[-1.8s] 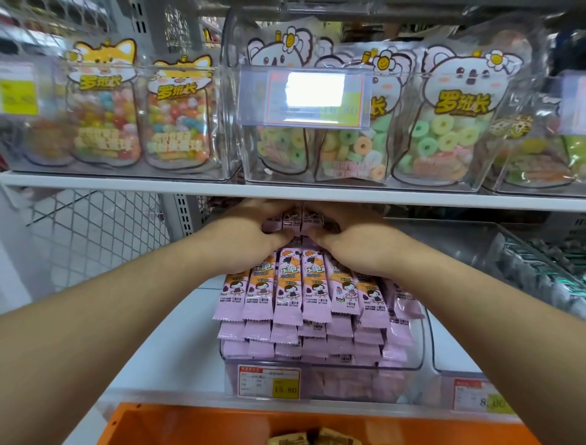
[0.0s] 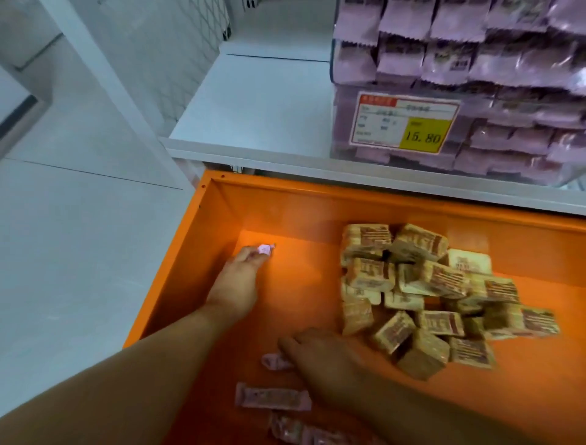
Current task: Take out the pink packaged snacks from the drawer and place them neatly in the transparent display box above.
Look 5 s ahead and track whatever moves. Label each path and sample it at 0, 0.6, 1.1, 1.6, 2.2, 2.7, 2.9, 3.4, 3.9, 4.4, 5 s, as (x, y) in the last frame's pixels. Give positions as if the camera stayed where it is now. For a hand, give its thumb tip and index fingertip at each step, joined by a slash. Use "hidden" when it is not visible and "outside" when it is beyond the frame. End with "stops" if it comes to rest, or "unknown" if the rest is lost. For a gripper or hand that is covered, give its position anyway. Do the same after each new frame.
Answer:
pink snack packet: (262, 251) (329, 263) hidden hidden hidden hidden hidden hidden hidden hidden hidden
pink snack packet: (280, 362) (415, 311) hidden hidden hidden hidden hidden hidden hidden hidden hidden
left hand: (254, 278)/(269, 250) (321, 289)/(334, 224) unknown
right hand: (311, 385)/(288, 354) (425, 317)/(434, 295) unknown

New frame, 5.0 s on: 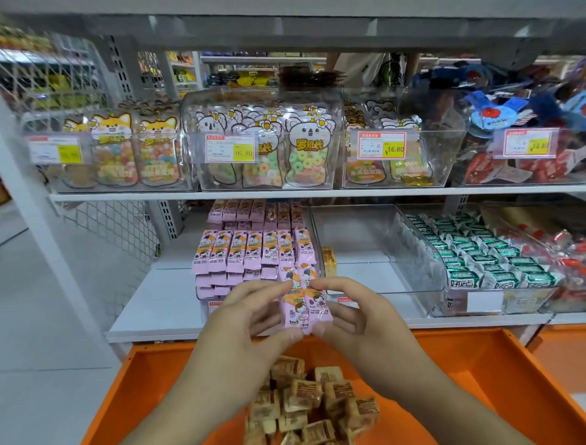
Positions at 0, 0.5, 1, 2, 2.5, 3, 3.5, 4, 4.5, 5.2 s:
pink snack packet: (293, 299) (278, 226) (272, 211) stops
pink snack packet: (315, 297) (294, 225) (286, 211) stops
pink snack packet: hidden hidden hidden hidden outside outside outside outside (243, 394) (275, 345)
pink snack packet: hidden hidden hidden hidden hidden outside outside outside (284, 419) (297, 350)
left hand: (301, 335)/(298, 284) (282, 234)/(277, 208) (277, 217)/(278, 194) (269, 224)/(271, 214) (269, 392)/(274, 353) outside outside outside (252, 361)/(260, 351) (298, 359)/(301, 321)
right hand: (312, 329)/(310, 288) (289, 233)/(291, 214) (277, 216)/(282, 199) (291, 223)/(286, 205) (294, 377)/(283, 347) outside outside outside (303, 380)/(304, 352) (305, 307)/(311, 294)

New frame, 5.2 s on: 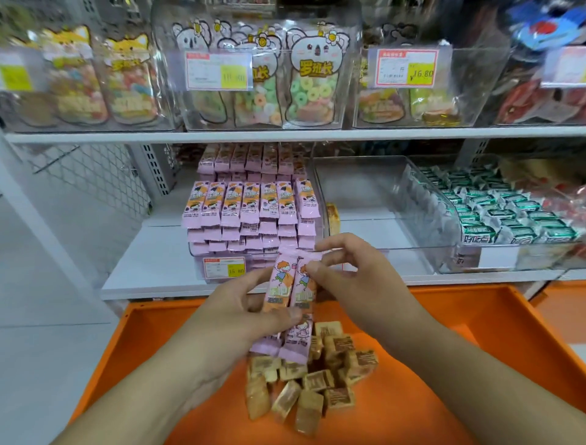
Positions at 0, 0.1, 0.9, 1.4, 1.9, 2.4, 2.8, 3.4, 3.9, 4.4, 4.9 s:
pink snack packet: (277, 303) (274, 291) (270, 210) (269, 203) (266, 204) (263, 206) (261, 206) (236, 198) (178, 185) (188, 182) (191, 194)
pink snack packet: (301, 307) (298, 296) (324, 187) (305, 158) (301, 159) stops
left hand: (302, 317)/(306, 277) (298, 304)/(298, 270) (285, 207)/(268, 196) (282, 204)/(267, 190) (279, 204)/(262, 191) (276, 205)/(259, 193) (274, 202)/(257, 192) (249, 200)/(236, 192) (184, 178)/(191, 184) (178, 188)/(189, 181) (149, 197)/(160, 180)
right hand: (310, 263)/(316, 249) (303, 270)/(315, 234) (319, 200)/(334, 167) (301, 165)/(308, 146) (300, 168)/(304, 149) (302, 165)/(296, 146) (297, 168)/(295, 144) (245, 242)/(246, 179) (191, 206)/(181, 169) (186, 201)/(192, 173) (199, 239)/(207, 195)

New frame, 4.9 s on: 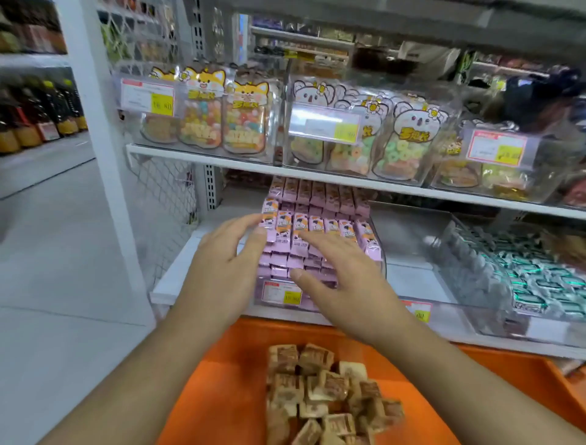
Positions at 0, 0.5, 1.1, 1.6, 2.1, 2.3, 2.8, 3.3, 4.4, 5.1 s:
pink snack packet: hidden hidden outside outside (350, 433) (361, 405) (348, 361) (349, 346) (365, 319) (343, 275)
pink snack packet: hidden hidden outside outside (371, 431) (381, 401) (367, 361) (370, 347) (386, 309) (361, 272)
left hand: (260, 225)/(265, 210) outside/(310, 420) outside outside (352, 410)/(341, 403) (370, 372)/(350, 369) (350, 320)/(340, 322) (367, 350)/(345, 309) (364, 330)/(354, 321) (353, 316)/(347, 244)
right hand: (293, 269)/(299, 229) outside/(352, 441) outside outside (376, 434)/(357, 405) (375, 417)/(361, 380) (372, 363)/(358, 337) (368, 360)/(369, 330) (388, 336)/(409, 331) (357, 306)/(357, 263)

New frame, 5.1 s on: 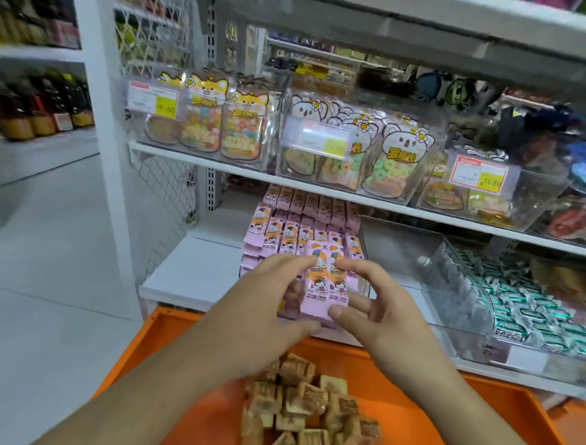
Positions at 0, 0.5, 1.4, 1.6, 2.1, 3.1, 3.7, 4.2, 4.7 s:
pink snack packet: (316, 280) (279, 225) (273, 226) stops
pink snack packet: (337, 280) (295, 228) (290, 231) stops
pink snack packet: hidden hidden hidden hidden hidden outside outside (330, 374) (346, 343)
pink snack packet: hidden hidden hidden hidden hidden outside outside (357, 420) (362, 358)
left hand: (322, 321)/(324, 251) (275, 239)/(284, 204) (274, 246)/(269, 213) (273, 250)/(268, 209) (264, 269)/(262, 233) outside outside (327, 389)/(322, 380) (350, 358)/(345, 342)
right hand: (330, 312)/(334, 271) (287, 245)/(296, 213) (288, 249)/(294, 218) (290, 249)/(294, 218) (303, 269)/(306, 238) outside outside (376, 433)/(367, 387) (361, 344)/(372, 321)

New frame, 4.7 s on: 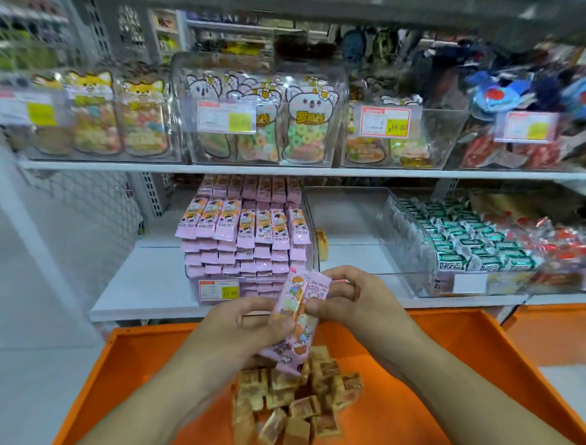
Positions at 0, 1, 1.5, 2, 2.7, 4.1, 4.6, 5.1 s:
pink snack packet: (286, 314) (265, 285) (255, 251) (250, 211) (245, 219) stops
pink snack packet: (305, 323) (290, 291) (278, 254) (268, 213) (263, 217) stops
pink snack packet: outside outside outside outside outside outside outside (258, 372)
left hand: (291, 327)/(290, 313) (282, 290)/(259, 273) (269, 293)/(257, 226) (250, 236)/(249, 200) (247, 231)/(241, 195) unknown
right hand: (302, 310)/(316, 286) (291, 287)/(306, 295) (271, 295)/(278, 250) (267, 235)/(265, 199) (261, 244)/(262, 201) outside outside (259, 405)/(263, 360)

